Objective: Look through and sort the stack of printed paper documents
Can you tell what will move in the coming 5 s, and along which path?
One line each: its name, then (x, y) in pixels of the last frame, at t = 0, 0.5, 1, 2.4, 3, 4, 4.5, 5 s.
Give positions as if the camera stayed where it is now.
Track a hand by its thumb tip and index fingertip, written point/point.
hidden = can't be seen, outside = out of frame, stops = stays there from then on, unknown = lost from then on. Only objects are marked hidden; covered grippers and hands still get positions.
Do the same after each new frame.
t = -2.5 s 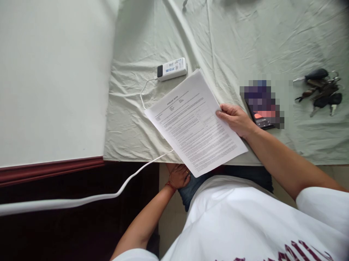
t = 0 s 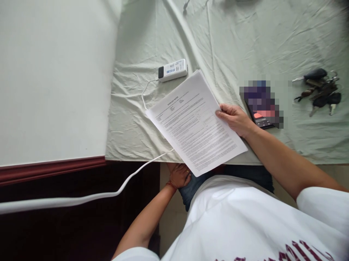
stack of printed paper documents: (197, 123) (197, 126) (197, 127) (199, 131) (199, 133) stops
right hand: (213, 113)/(214, 115) (214, 114)/(216, 116) (213, 115)/(218, 121) (219, 114)/(217, 114) (218, 118)/(216, 117) (216, 121)/(213, 122) (210, 125)/(210, 123) (210, 125)/(209, 123)

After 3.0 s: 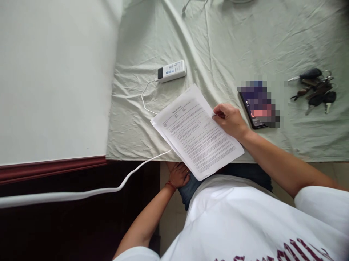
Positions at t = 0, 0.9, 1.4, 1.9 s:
right hand: (216, 117)/(214, 117) (214, 120)/(211, 121) (208, 124)/(208, 122) (208, 124)/(207, 123)

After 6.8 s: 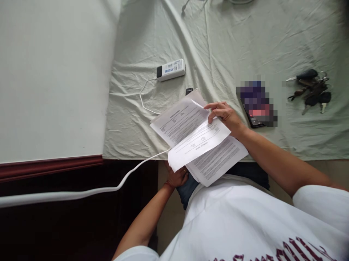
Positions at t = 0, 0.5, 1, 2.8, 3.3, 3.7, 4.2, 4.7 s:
right hand: (207, 121)/(209, 124) (206, 122)/(209, 124) (206, 122)/(209, 124) (206, 128)/(209, 127) (208, 126)/(209, 126) (209, 118)/(207, 115) (207, 121)/(210, 120) (210, 116)/(213, 116)

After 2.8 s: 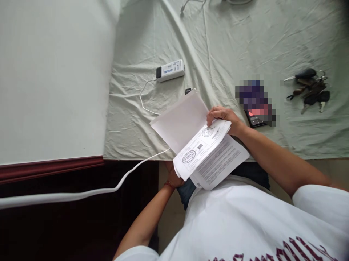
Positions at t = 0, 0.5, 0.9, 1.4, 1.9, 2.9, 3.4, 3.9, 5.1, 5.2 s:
right hand: (206, 128)/(209, 127) (207, 126)/(208, 126) (209, 118)/(206, 115) (207, 121)/(209, 120) (209, 116)/(212, 116) (209, 114)/(213, 114) stops

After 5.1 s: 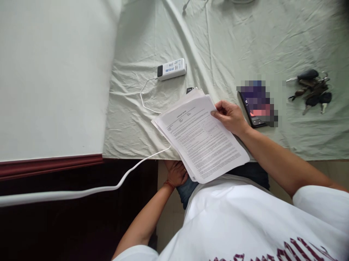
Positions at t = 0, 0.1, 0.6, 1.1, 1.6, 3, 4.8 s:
left hand: (187, 174)/(187, 172) (187, 174)/(187, 172) (187, 174)/(187, 172) (187, 174)/(188, 172) (187, 174)/(188, 172) (187, 176)/(188, 174) (195, 176)/(197, 169)
right hand: (210, 113)/(215, 113) (210, 112)/(215, 113) (210, 113)/(214, 113) (211, 113)/(212, 107) (213, 110)/(213, 108) (224, 117)/(223, 118) (225, 117)/(220, 118)

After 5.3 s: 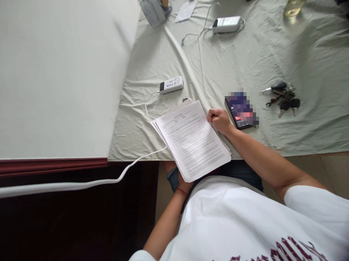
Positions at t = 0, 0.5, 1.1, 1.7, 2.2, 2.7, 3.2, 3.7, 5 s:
stack of printed paper documents: (192, 139) (192, 139) (198, 141) (198, 143) (199, 141) (197, 131) (200, 137) (199, 136) (208, 146)
right hand: (214, 121)/(210, 122) (210, 111)/(206, 111) (207, 116)/(205, 105) (205, 117)/(202, 118) (207, 114)/(202, 113) (213, 107)/(214, 106) (211, 110)/(209, 111) (210, 112)/(209, 113) (209, 113)/(208, 112)

